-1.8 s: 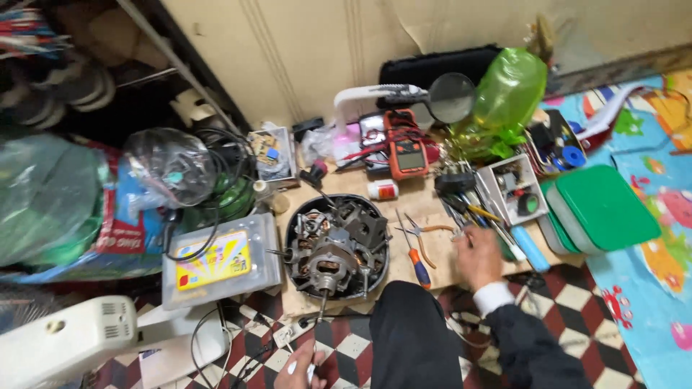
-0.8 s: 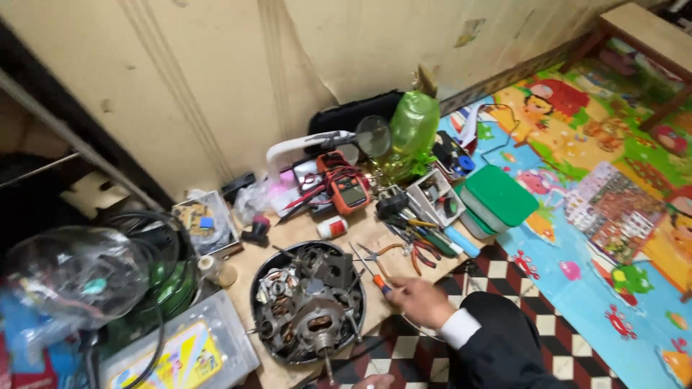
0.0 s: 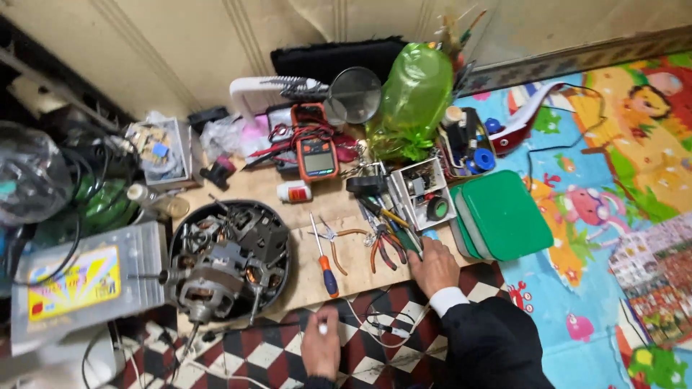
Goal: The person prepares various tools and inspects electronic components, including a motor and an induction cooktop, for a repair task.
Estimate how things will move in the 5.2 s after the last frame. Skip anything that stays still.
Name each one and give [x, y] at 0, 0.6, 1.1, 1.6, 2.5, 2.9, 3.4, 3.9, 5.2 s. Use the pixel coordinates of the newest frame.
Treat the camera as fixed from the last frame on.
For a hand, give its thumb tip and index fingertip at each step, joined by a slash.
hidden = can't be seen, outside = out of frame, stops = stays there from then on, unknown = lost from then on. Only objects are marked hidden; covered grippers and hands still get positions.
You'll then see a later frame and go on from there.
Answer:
orange and blue screwdriver: [325, 267] [329, 262] [339, 244] [332, 243] [318, 255] [322, 252] [331, 258] [328, 269] [320, 270]
orange-handled long-nose pliers: [336, 240] [336, 240] [336, 240] [336, 240] [336, 240] [336, 240] [342, 256] [348, 270] [338, 264]
yellow-handled wire stripper: [391, 217] [391, 217] [374, 225] [365, 229] [359, 238] [359, 238] [359, 238] [361, 235] [366, 233]
red-handled cutters: [384, 246] [384, 246] [378, 247] [365, 257] [365, 265] [365, 265] [365, 265] [370, 258] [372, 231]
green utility knife: [408, 240] [408, 240] [408, 240] [408, 240] [408, 240] [408, 240] [381, 254] [376, 254] [408, 265]
blue and white pen: hidden hidden [371, 205] [371, 205] [371, 205] [383, 230] [379, 234] [370, 238] [375, 215]
white plug with cable: [323, 327] [333, 281] [345, 256] hidden hidden hidden hidden hidden hidden
left hand: [333, 312]/[332, 317] [343, 273]/[329, 277] [350, 255]/[342, 256] [345, 242]/[333, 258] [325, 268]/[315, 253] [329, 259]/[319, 247] [338, 266]/[330, 265] [336, 279]/[333, 276] [331, 272]/[327, 278]
right hand: [414, 251]/[424, 241] [394, 233]/[397, 213] [383, 248]/[386, 234] [368, 251]/[377, 232] [384, 242]/[385, 228] [396, 262]/[401, 253] [369, 269]/[395, 251] [375, 270]/[386, 254] [373, 246]/[388, 240]

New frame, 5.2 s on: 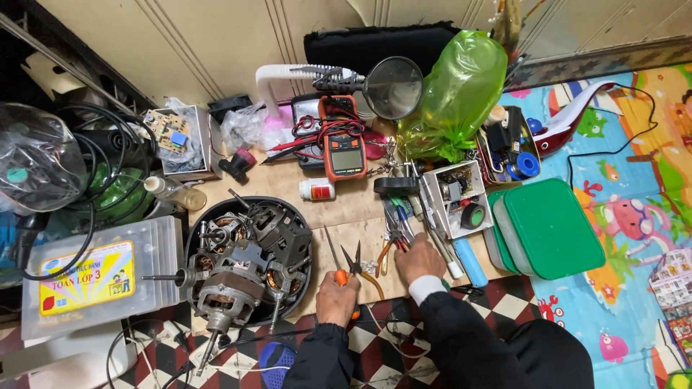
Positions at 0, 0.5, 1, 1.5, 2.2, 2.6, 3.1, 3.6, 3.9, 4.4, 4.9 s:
orange and blue screwdriver: [341, 277] [341, 272] [351, 264] [372, 280] [370, 276] [361, 278] [352, 283] [354, 288] [359, 289] [333, 337] [296, 325]
orange-handled long-nose pliers: [359, 270] [357, 265] [366, 253] [359, 245] [365, 248] hidden hidden hidden hidden hidden [356, 270]
yellow-handled wire stripper: [390, 240] [387, 241] [396, 229] [357, 232] [387, 231] [381, 237] [376, 246] [377, 247] [384, 241] [372, 264] [326, 254]
red-handled cutters: [398, 238] [395, 237] [401, 239] [365, 244] [372, 262] [363, 266] [357, 268] [358, 272] [360, 269] [336, 318] [305, 331]
green utility knife: [441, 281] [440, 272] hidden hidden [387, 261] [391, 284] [383, 298] [384, 296] [389, 296] [372, 355] [346, 351]
blue and white pen: [405, 224] [396, 222] [401, 217] [361, 224] [373, 212] [371, 213] [373, 212] [372, 210] [387, 218] stops
metal tweezers: hidden hidden hidden hidden [430, 219] [430, 219] [423, 200] [446, 221] [562, 231] [472, 272] [469, 271]
left hand: [353, 280]/[347, 286] [354, 271]/[351, 275] [362, 249]/[363, 267] [364, 247]/[387, 250] [377, 240]/[382, 247] [372, 248]/[379, 252] [367, 258]/[376, 264] [367, 257]/[377, 264] [372, 257]/[381, 263] [358, 293]/[364, 285] [315, 285]/[328, 288]
right hand: [398, 254]/[414, 248] [398, 253]/[412, 242] [397, 254]/[403, 249] [370, 256]/[377, 242] [387, 259]/[379, 250] [426, 242]/[431, 225] [437, 225]/[437, 216] [465, 249]/[467, 242] [543, 283]/[530, 261] [459, 275]/[460, 276] [390, 235]/[401, 231]

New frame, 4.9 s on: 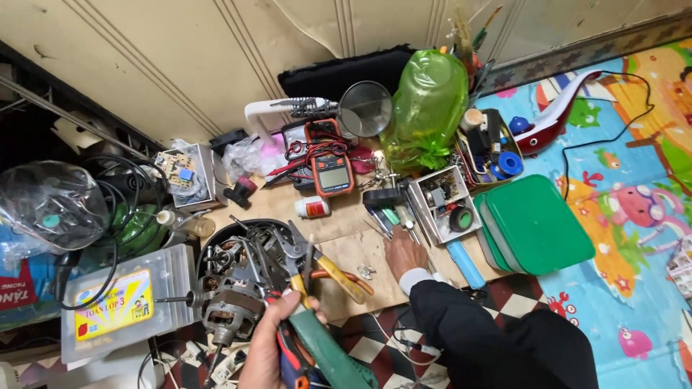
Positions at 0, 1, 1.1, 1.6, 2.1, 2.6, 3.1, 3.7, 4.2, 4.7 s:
orange and blue screwdriver: [281, 330] [290, 324] [290, 326] [292, 321] [290, 321] [286, 320] [285, 299] [278, 283] [292, 289] [285, 310]
orange-handled long-nose pliers: [330, 276] [337, 260] [335, 261] [338, 258] [336, 259] [329, 259] [336, 262] [332, 262] [349, 273] [346, 294]
yellow-handled wire stripper: [308, 264] [319, 243] [319, 244] [319, 240] [319, 240] [315, 244] [321, 247] [318, 247] [338, 256] [332, 278]
red-handled cutters: [290, 335] [293, 312] [293, 315] [295, 313] [293, 313] [289, 311] [295, 317] [294, 313] [304, 307] [298, 312]
green utility knife: [330, 351] [336, 331] [335, 333] [335, 328] [334, 329] [333, 329] [333, 328] [322, 314] [334, 320] [326, 335]
blue and white pen: [379, 224] [451, 263] [442, 262] [447, 272] [471, 257] [463, 263] [402, 229] [445, 275] [624, 135] [671, 127]
metal tweezers: [452, 270] [449, 269] [441, 267] [441, 275] [466, 263] [453, 269] hidden hidden hidden [658, 134]
light blue cylinder: [465, 265] [465, 265] [465, 265] [465, 265] [465, 265] [456, 282] [404, 236] [433, 301] [589, 185] [620, 149]
beige desoldering pump: [409, 224] [409, 224] [409, 224] [409, 224] [409, 224] [409, 224] [404, 215] [406, 252] [565, 120] [619, 76]
left hand: [296, 292]/[310, 294] [305, 272]/[314, 276] [305, 272]/[314, 276] [307, 269]/[317, 275] [305, 269]/[317, 273] [302, 270]/[313, 271] [309, 272]/[325, 280] [306, 270]/[318, 276] [321, 281]/[339, 292] [320, 310]/[342, 321]
right hand: [386, 242]/[396, 237] [448, 274]/[456, 278] [442, 273]/[453, 272] [449, 284]/[456, 283] [465, 266]/[475, 262] [446, 280]/[466, 268] [402, 249]/[417, 234] [421, 291]/[419, 299] [563, 165]/[572, 160] [589, 134]/[591, 144]

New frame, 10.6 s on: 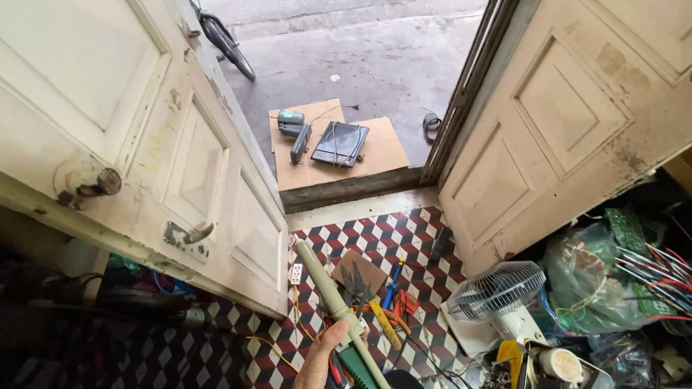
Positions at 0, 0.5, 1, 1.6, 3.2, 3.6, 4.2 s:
orange and blue screwdriver: hidden hidden [316, 158] hidden hidden [347, 151] [373, 149]
orange-handled long-nose pliers: [385, 313] [364, 207] [347, 124] [342, 88] [359, 154] [368, 145] hidden
yellow-handled wire stripper: [365, 298] [335, 181] [337, 113] [336, 78] [355, 143] [366, 139] [385, 137]
red-handled cutters: [334, 370] [324, 243] [317, 147] [312, 92] hidden [350, 147] [377, 143]
green utility knife: [358, 367] [325, 217] [335, 138] [327, 91] [342, 157] [357, 150] [380, 145]
blue and white pen: hidden hidden [503, 197] [461, 141] [437, 182] [405, 162] [400, 138]
metal tweezers: hidden hidden [496, 201] [457, 147] [434, 184] [403, 164] [397, 141]
light blue cylinder: hidden hidden [488, 202] [452, 141] [436, 183] [402, 170] [395, 147]
beige desoldering pump: [335, 303] [309, 181] [320, 116] [321, 74] [343, 135] [357, 135] [382, 137]
tin box of soldering supplies: hidden hidden [450, 185] [420, 125] [416, 181] [399, 151] [399, 151]
left hand: [337, 315]/[341, 323] [315, 191]/[330, 200] [321, 121]/[332, 134] [324, 79]/[329, 93] [340, 150]/[346, 154] [359, 142]/[361, 146] [384, 138]/[379, 143]

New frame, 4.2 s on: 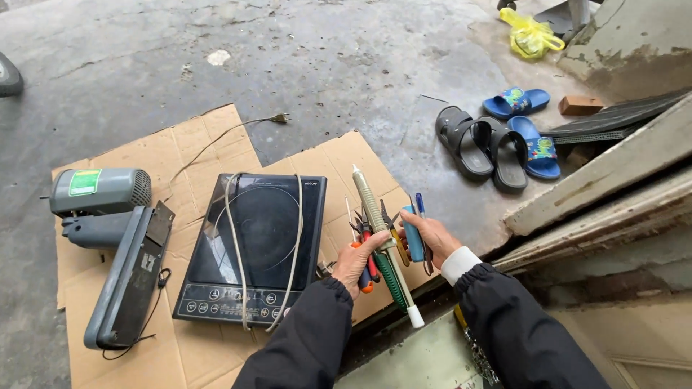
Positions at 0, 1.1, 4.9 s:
orange and blue screwdriver: [361, 270] [348, 252] [348, 252]
yellow-handled wire stripper: [391, 229] [364, 224] [364, 224]
red-handled cutters: [368, 249] [356, 230] [356, 230]
green utility knife: [390, 280] [375, 264] [375, 264]
blue and white pen: [421, 207] [419, 225] [419, 225]
metal tweezers: [415, 216] [405, 248] [405, 248]
light blue cylinder: [412, 233] [390, 219] [390, 219]
left hand: [388, 234]/[373, 245] [308, 229]/[331, 231] [383, 273]/[359, 315]
right hand: [398, 212]/[400, 225] [405, 245]/[400, 229] [525, 377]/[526, 387]

